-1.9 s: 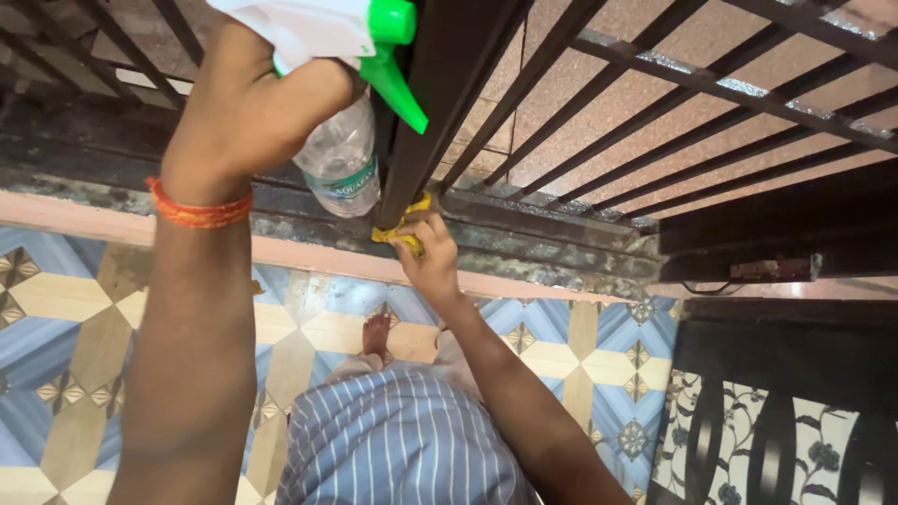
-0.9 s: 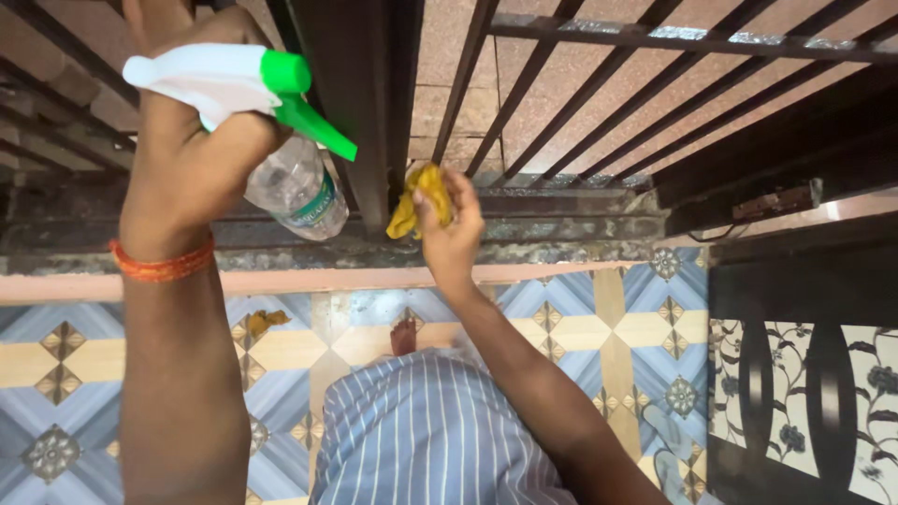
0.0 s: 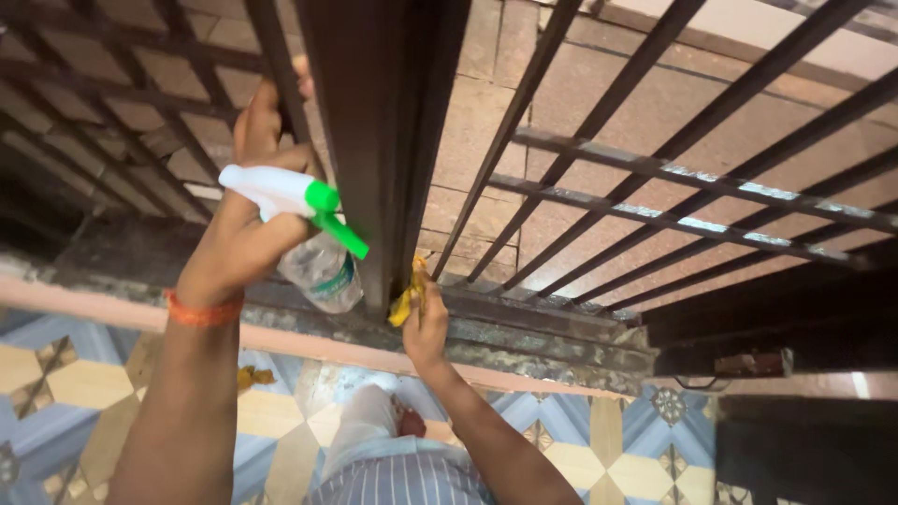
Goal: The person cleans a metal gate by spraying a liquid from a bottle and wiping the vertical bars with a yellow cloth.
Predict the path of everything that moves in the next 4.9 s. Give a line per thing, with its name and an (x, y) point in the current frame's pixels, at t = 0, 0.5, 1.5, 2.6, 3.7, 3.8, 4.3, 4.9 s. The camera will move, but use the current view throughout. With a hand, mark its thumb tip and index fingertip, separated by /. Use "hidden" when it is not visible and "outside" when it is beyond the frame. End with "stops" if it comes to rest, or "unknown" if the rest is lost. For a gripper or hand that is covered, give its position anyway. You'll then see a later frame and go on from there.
clear spray bottle with white and green trigger: (305, 236) (301, 234) (298, 228) (300, 234) (309, 237) (307, 236) (327, 319) (396, 344)
yellow cloth: (407, 295) (425, 200) (413, 245) (422, 216) (543, 4) (517, 48) (507, 31) (503, 103)
left hand: (315, 223)/(313, 199) (307, 214)/(310, 191) (311, 208)/(308, 193) (303, 212)/(309, 197) (330, 214)/(318, 200) (324, 212)/(318, 199) (338, 303)/(346, 242) (433, 317)/(428, 312)
right hand: (413, 288)/(418, 265) (433, 209)/(441, 167) (422, 237)/(428, 201) (418, 225)/(435, 178) (544, 37)/outside (519, 73)/outside (518, 57)/outside (481, 130)/(480, 77)

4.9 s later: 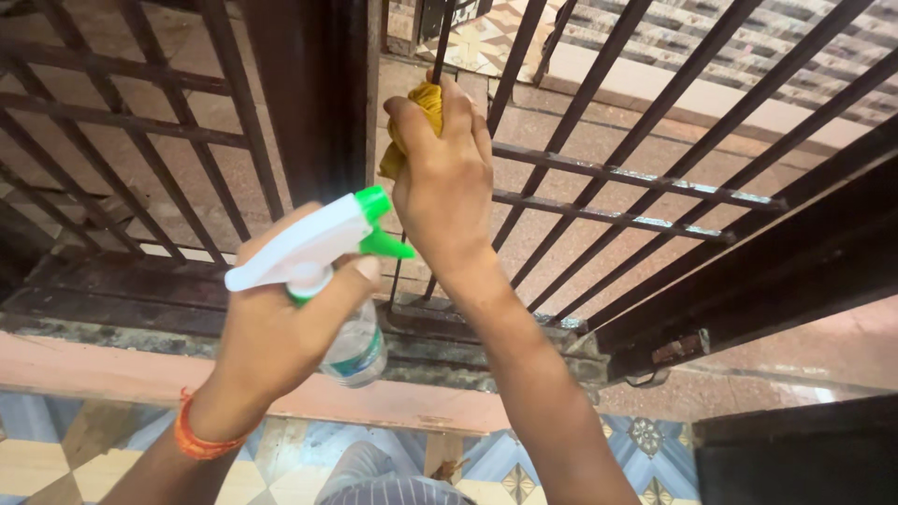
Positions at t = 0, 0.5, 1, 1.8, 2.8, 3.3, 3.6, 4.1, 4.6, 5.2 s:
clear spray bottle with white and green trigger: (331, 295) (357, 393) (356, 452) (371, 445) (466, 470) (414, 452) (432, 487) (382, 430) stops
yellow cloth: (418, 119) (423, 87) (414, 136) (415, 145) (433, 389) (447, 473) (454, 489) (487, 418) (533, 37) (490, 128)
left hand: (361, 273)/(358, 270) (358, 361)/(388, 309) (353, 429)/(417, 372) (409, 469)/(454, 394) (461, 444)/(478, 406) (432, 441)/(439, 407) (434, 486)/(447, 445) (399, 433)/(400, 388) (408, 424)/(410, 370) (410, 424)/(413, 370)
right hand: (405, 141)/(397, 99) (429, 103)/(413, 56) (410, 158)/(395, 116) (414, 160)/(400, 121) (441, 426)/(434, 397) (453, 484)/(447, 455) (456, 486)/(450, 459) (492, 418)/(497, 388) (539, 60)/outside (518, 147)/(555, 35)

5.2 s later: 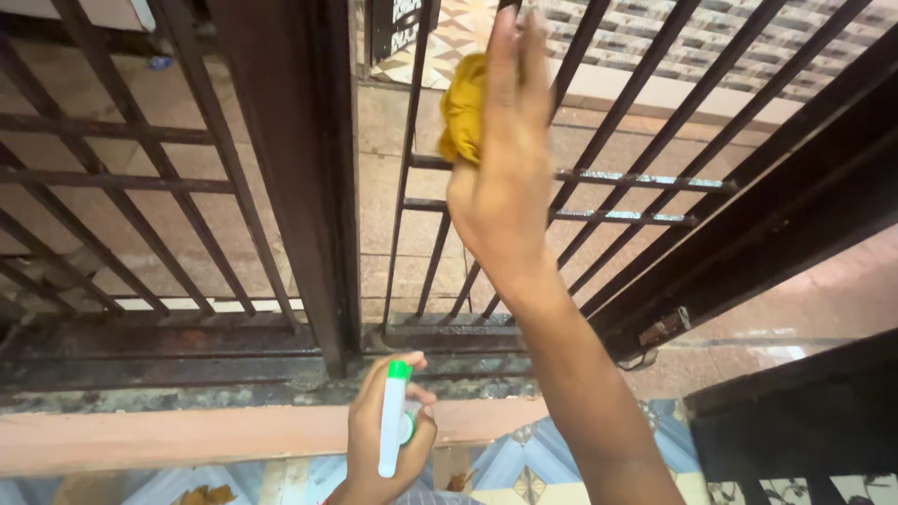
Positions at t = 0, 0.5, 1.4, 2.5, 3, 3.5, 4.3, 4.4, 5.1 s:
yellow cloth: (464, 109) (423, 9) outside hidden (407, 59) (393, 154) (380, 175) (379, 193) (387, 252)
right hand: (490, 128)/(515, 14) outside/(424, 5) outside unknown

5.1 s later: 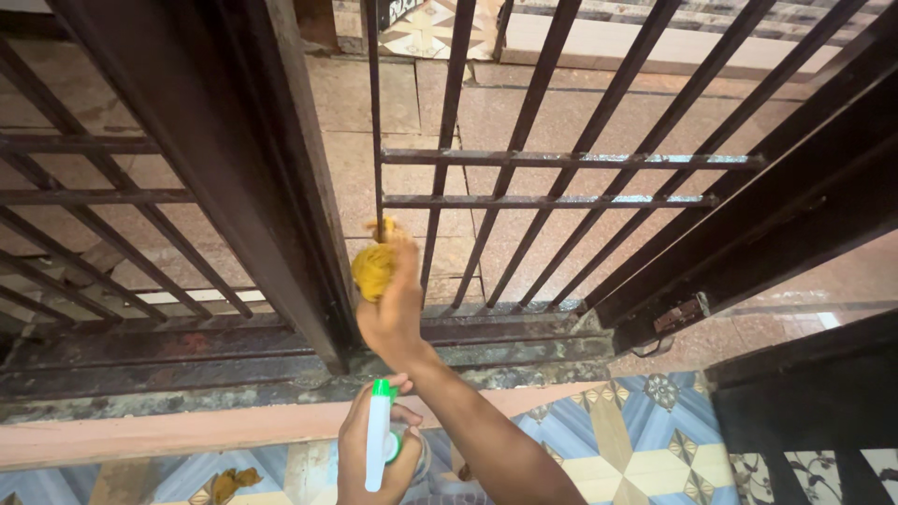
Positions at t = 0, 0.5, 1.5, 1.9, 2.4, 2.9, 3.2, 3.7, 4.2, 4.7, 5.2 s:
clear spray bottle with white and green trigger: (383, 440) (343, 373) (343, 350) (341, 359) (336, 364) (327, 360) (327, 365) (334, 365) (324, 356) (306, 358) (296, 349)
yellow cloth: (373, 267) (368, 273) (380, 270) (390, 313) (390, 266) (389, 314) (389, 294) (393, 312) (385, 364) (436, 319) (413, 313)
left hand: (409, 434)/(400, 378) (371, 364)/(357, 309) (368, 341)/(360, 289) (366, 350)/(361, 296) (360, 361)/(362, 304) (350, 357)/(354, 299) (350, 361)/(359, 304) (360, 352)/(359, 300) (351, 341)/(347, 295) (334, 337)/(329, 298) (322, 340)/(319, 303)
right hand: (365, 282)/(382, 231) (357, 282)/(375, 247) (361, 275)/(390, 238) (369, 324)/(377, 297) (364, 275)/(383, 233) (369, 327)/(371, 305) (368, 301)/(388, 264) (372, 312)/(386, 287) (392, 375)/(398, 341) (428, 339)/(441, 315) (424, 334)/(420, 320)

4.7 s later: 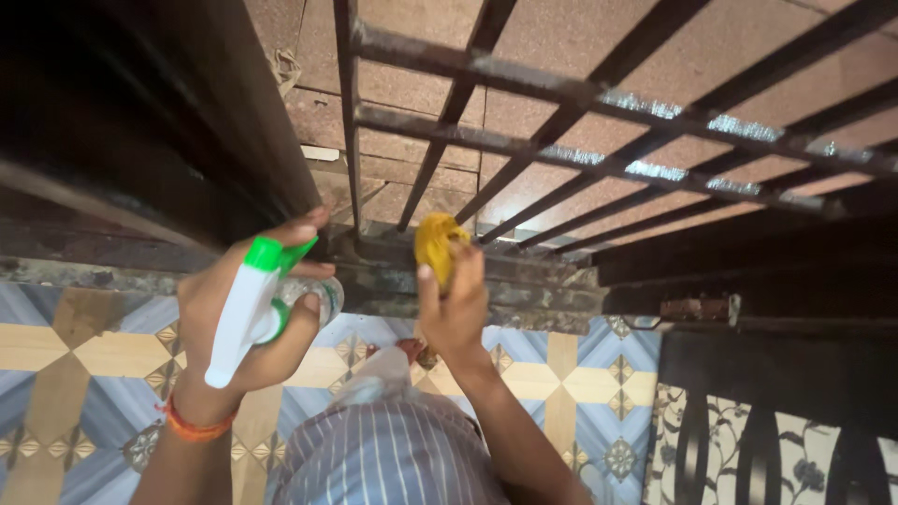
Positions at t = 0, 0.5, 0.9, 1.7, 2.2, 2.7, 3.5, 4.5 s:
clear spray bottle with white and green trigger: (267, 311) (253, 287) (280, 308) (301, 322) (313, 318) (303, 323) (308, 322) (312, 327)
yellow cloth: (438, 245) (406, 221) (442, 284) (476, 187) (463, 182) (477, 190) (452, 181) (437, 224)
left hand: (310, 281)/(308, 227) (292, 276)/(292, 223) (315, 293)/(320, 242) (339, 308)/(355, 253) (346, 308)/(364, 249) (340, 311)/(359, 253) (348, 310)/(366, 257) (348, 321)/(372, 257)
right hand: (424, 267)/(445, 242) (415, 248)/(413, 232) (452, 312)/(455, 285) (466, 206)/(503, 156) (445, 184)/(446, 171) (471, 208)/(487, 172) (457, 181)/(471, 146) (423, 225)/(436, 202)

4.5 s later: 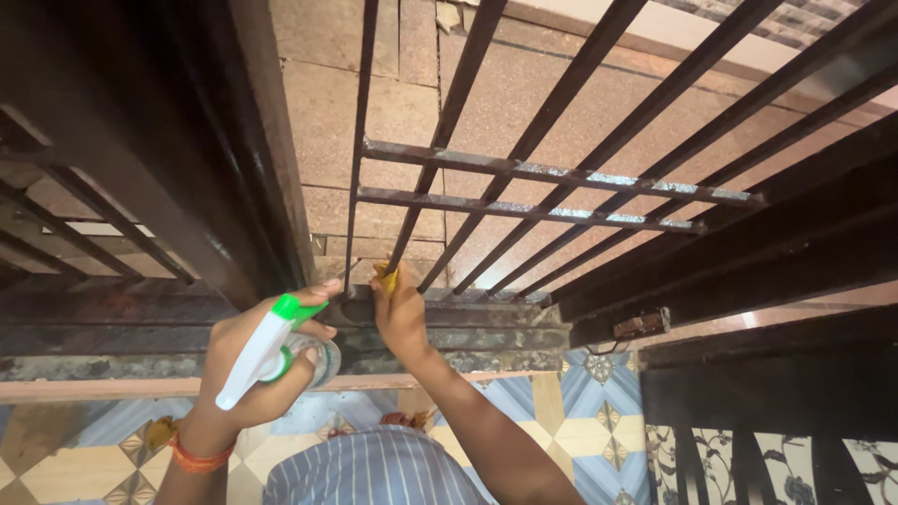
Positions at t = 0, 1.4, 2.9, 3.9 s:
yellow cloth: (389, 278) (436, 91) (359, 142) (502, 226)
right hand: (377, 279)/(386, 259) (424, 80)/(496, 16) (344, 199)/(368, 85) (527, 233)/(542, 205)

